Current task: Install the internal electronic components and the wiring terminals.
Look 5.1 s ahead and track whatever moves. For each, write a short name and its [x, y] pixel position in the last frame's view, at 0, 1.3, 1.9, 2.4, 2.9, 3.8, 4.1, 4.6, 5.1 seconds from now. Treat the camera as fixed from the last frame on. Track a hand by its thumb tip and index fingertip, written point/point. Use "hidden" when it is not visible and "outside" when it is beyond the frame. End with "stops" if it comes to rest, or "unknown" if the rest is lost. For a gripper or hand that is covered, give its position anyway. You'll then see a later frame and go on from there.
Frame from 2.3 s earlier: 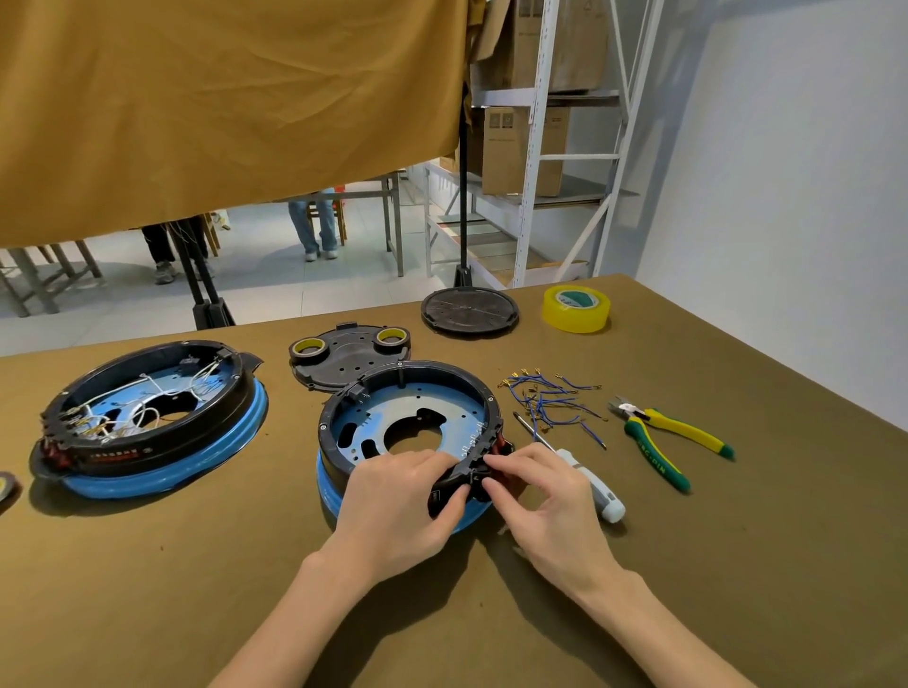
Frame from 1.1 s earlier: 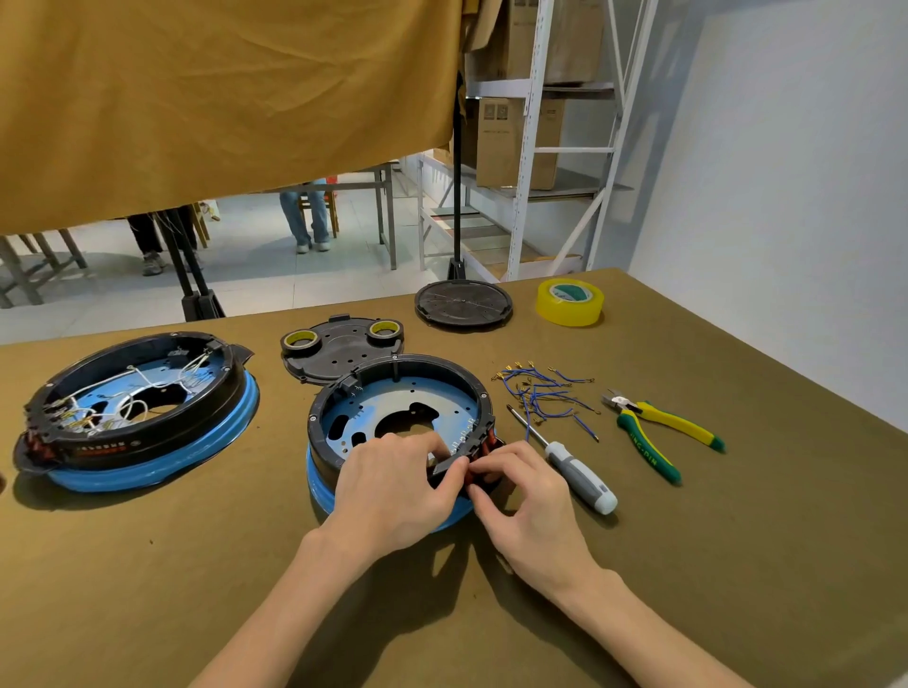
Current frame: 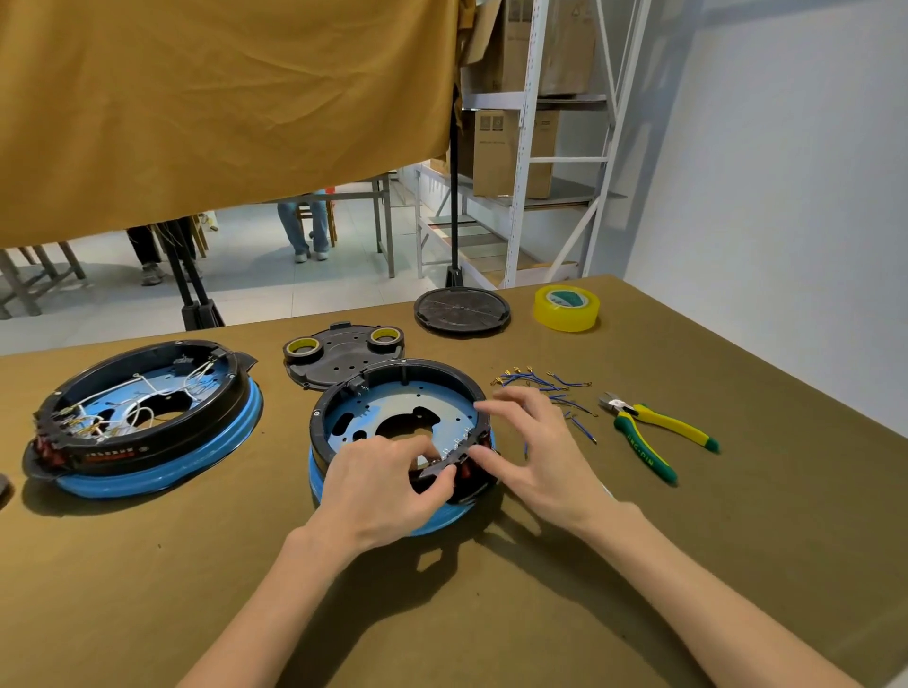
round black and blue appliance housing: [403, 443] [413, 446] [419, 459] [423, 462] [418, 461] [411, 470] [423, 481] stops
left hand: [459, 460]/[441, 459] [439, 480]/[431, 454] [449, 497]/[431, 475] [448, 500]/[432, 471] [381, 455]/[361, 420] [426, 468]/[429, 469] [354, 444]/[379, 422] [345, 444]/[363, 403] [338, 418]/[343, 402]
right hand: [472, 449]/[475, 406] [441, 484]/[481, 455] [446, 499]/[493, 481] [450, 499]/[494, 486] [470, 428]/[486, 383] [468, 408]/[473, 365] [488, 398]/[515, 370] [443, 372]/[476, 357] [440, 382]/[467, 367]

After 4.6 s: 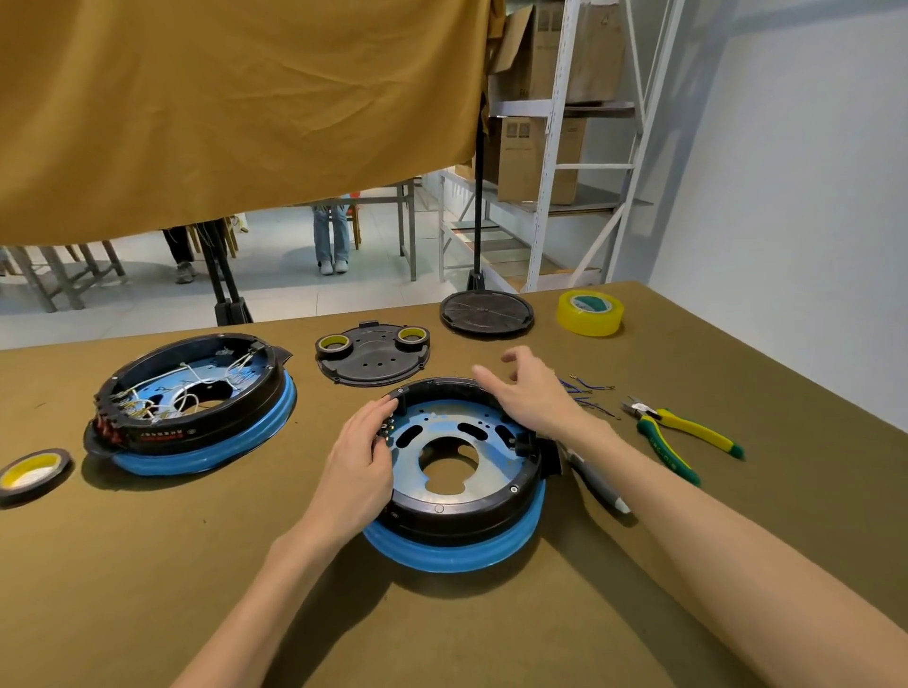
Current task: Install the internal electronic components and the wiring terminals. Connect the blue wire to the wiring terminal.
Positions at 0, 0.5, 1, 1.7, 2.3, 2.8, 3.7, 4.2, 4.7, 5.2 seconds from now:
blue wire harness with brass terminals: [551, 389] [551, 389] [551, 389] [551, 389] [546, 384] [546, 350] [526, 350] [428, 385] [424, 393] [433, 439]
left hand: [377, 434]/[394, 396] [371, 410]/[374, 395] [387, 410]/[381, 386] [377, 422]/[380, 386] [379, 421]/[381, 389] [379, 422]/[382, 387] [378, 424]/[381, 389] [401, 390]/[405, 385] [406, 401]/[407, 395] [368, 413]/[372, 398]
right hand: [471, 369]/[502, 357] [468, 379]/[494, 366] [438, 386]/[456, 382] [435, 376]/[457, 388] [543, 393]/[556, 397] [552, 339]/[544, 352] [523, 334]/[514, 345] [454, 408]/[444, 407] [460, 365]/[460, 360] [420, 402]/[410, 418]

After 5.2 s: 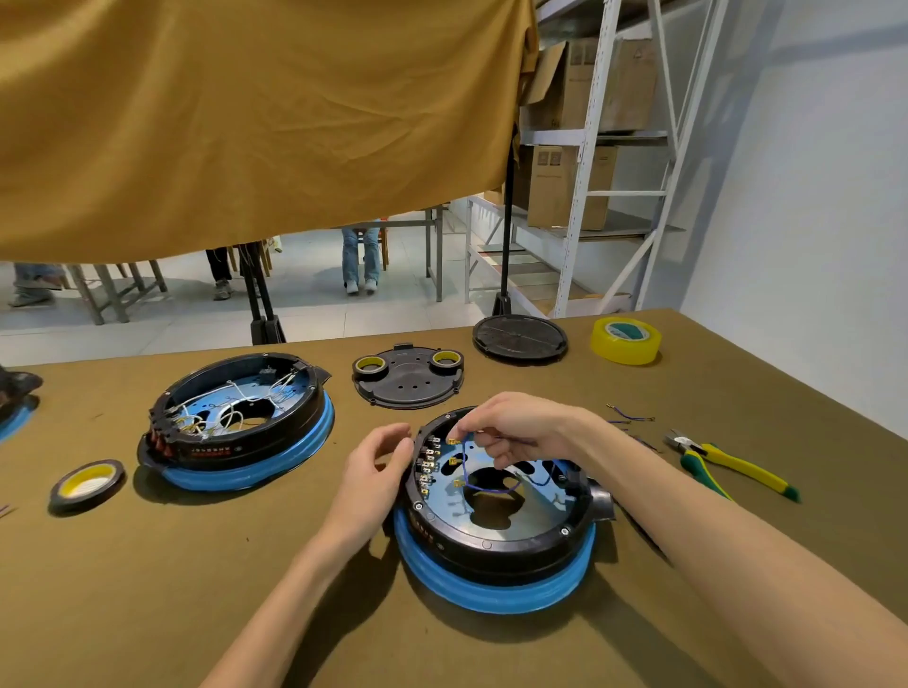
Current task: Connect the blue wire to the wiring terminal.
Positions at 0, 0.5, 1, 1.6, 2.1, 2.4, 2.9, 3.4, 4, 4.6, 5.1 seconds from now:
blue wire harness with brass terminals: [478, 468] [475, 488] [470, 467] [475, 463] [479, 478] [475, 495] [469, 496] [463, 501] [470, 490] [481, 486] [476, 497]
left hand: [409, 438]/[412, 422] [409, 447]/[417, 433] [410, 442]/[412, 423] [451, 441]/[455, 438] [450, 443]/[454, 426] [450, 459]/[456, 448] [416, 439]/[417, 424] [414, 441]/[420, 424] [424, 441]/[418, 415] [483, 423]/[467, 410] [479, 435]/[469, 416]
right hand: [460, 428]/[450, 444] [452, 449]/[453, 458] [461, 420]/[457, 429] [472, 400]/[470, 410] [457, 412]/[455, 424] [455, 428]/[451, 439] [451, 451]/[453, 462] [450, 452]/[452, 463] [455, 436]/[457, 449] [478, 412]/[470, 424] [471, 416]/[465, 426]

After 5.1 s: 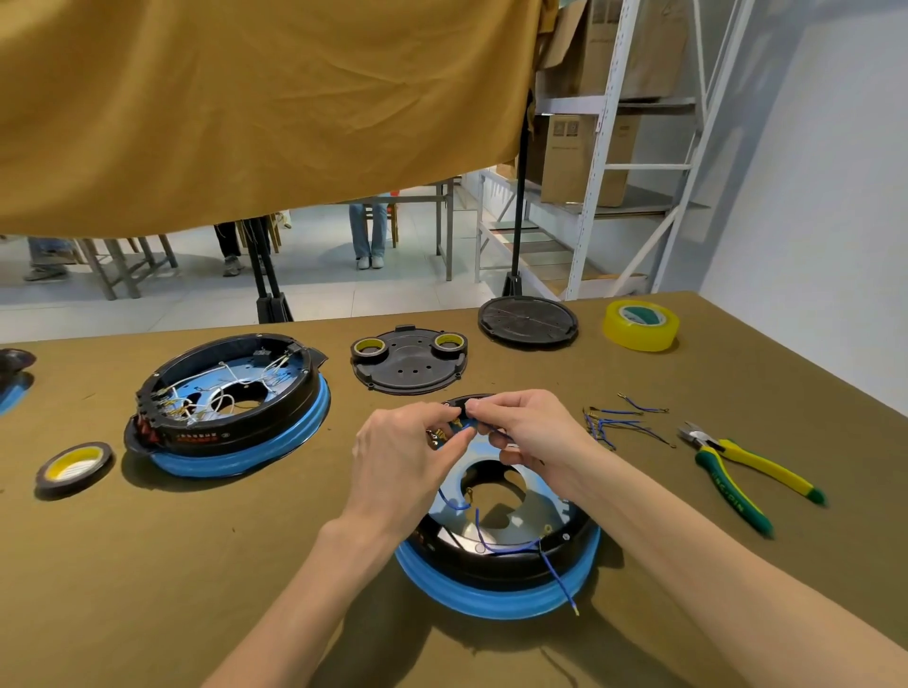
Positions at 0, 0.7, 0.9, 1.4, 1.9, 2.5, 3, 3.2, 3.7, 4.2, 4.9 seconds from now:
left hand: [476, 429]/[466, 408] [404, 423]/[418, 415] [405, 428]/[413, 424] [404, 427]/[409, 423] [404, 427]/[412, 425] [404, 426]/[414, 427] [404, 427]/[412, 427] [405, 427]/[413, 426] [404, 427]/[417, 428] [403, 428]/[422, 437] [397, 439]/[405, 426]
right hand: [469, 408]/[462, 418] [455, 444]/[456, 455] [445, 441]/[448, 450] [442, 441]/[444, 450] [441, 441]/[444, 449] [439, 441]/[441, 450] [437, 440]/[437, 450] [445, 442]/[446, 445] [427, 459]/[429, 455] stops

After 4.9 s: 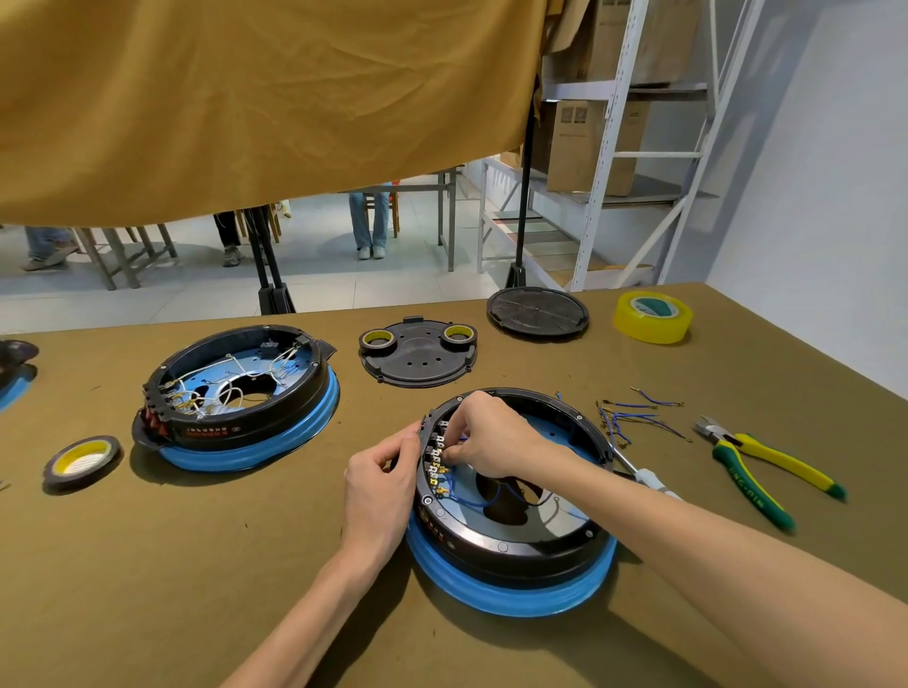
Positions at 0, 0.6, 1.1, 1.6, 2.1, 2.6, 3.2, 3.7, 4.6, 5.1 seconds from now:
blue wire harness with brass terminals: [484, 496] [473, 496] [476, 496] [461, 500] [492, 497] [492, 492] [494, 492] [495, 496] [467, 488] [469, 489]
left hand: [412, 434]/[418, 421] [414, 439]/[428, 421] [415, 437]/[427, 419] [414, 438]/[419, 421] [411, 438]/[418, 420] [411, 439]/[416, 421] [408, 444]/[416, 433] [416, 454]/[414, 432] [428, 463]/[424, 431] [420, 463]/[427, 437]
right hand: [440, 454]/[442, 450] [439, 453]/[440, 452] [440, 452]/[443, 449] [438, 459]/[439, 459] [437, 467]/[444, 461] [443, 467]/[448, 465] [442, 466]/[449, 468] [447, 471]/[449, 470] [456, 464]/[452, 459] [456, 461]/[454, 472]

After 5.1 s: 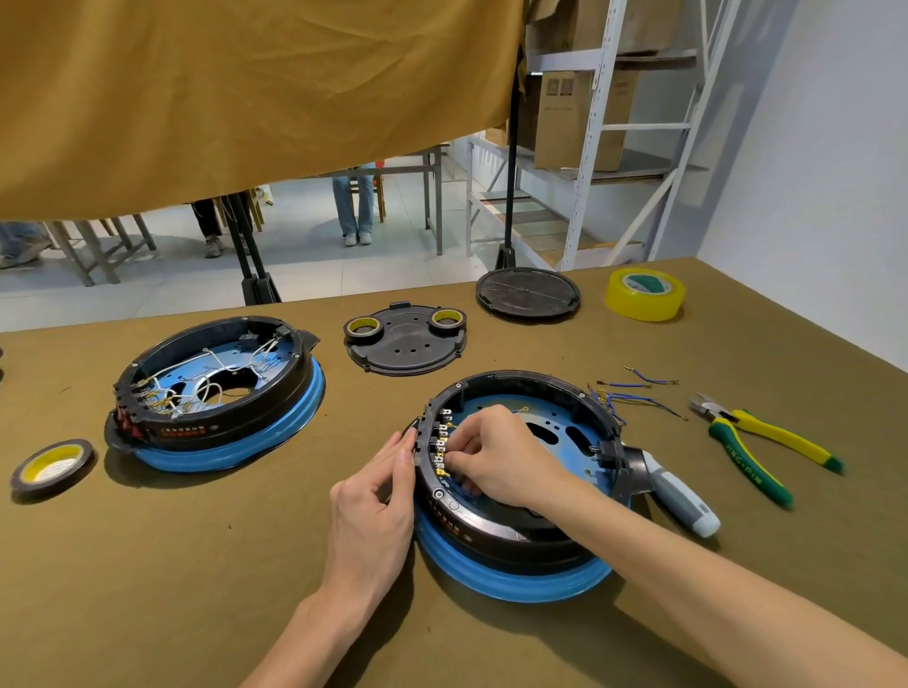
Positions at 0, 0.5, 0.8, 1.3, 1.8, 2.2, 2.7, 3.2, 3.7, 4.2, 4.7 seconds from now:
blue wire harness with brass terminals: [461, 479] [464, 479] [464, 480] [461, 479] [463, 480] [459, 469] [460, 461] [458, 465] [463, 467] [460, 464] [467, 449]
left hand: [409, 455]/[415, 428] [406, 456]/[412, 428] [406, 454]/[416, 428] [408, 455]/[425, 435] [406, 454]/[424, 433] [404, 449]/[414, 419] [402, 445]/[413, 418] [411, 444]/[412, 407] stops
right hand: [446, 451]/[444, 462] [450, 455]/[451, 455] [454, 454]/[450, 457] [449, 454]/[445, 459] [447, 454]/[444, 458] [473, 440]/[464, 436] [462, 444]/[457, 424] [473, 444]/[453, 418] [470, 442]/[451, 408] [438, 481]/[437, 474] [453, 473]/[439, 466]

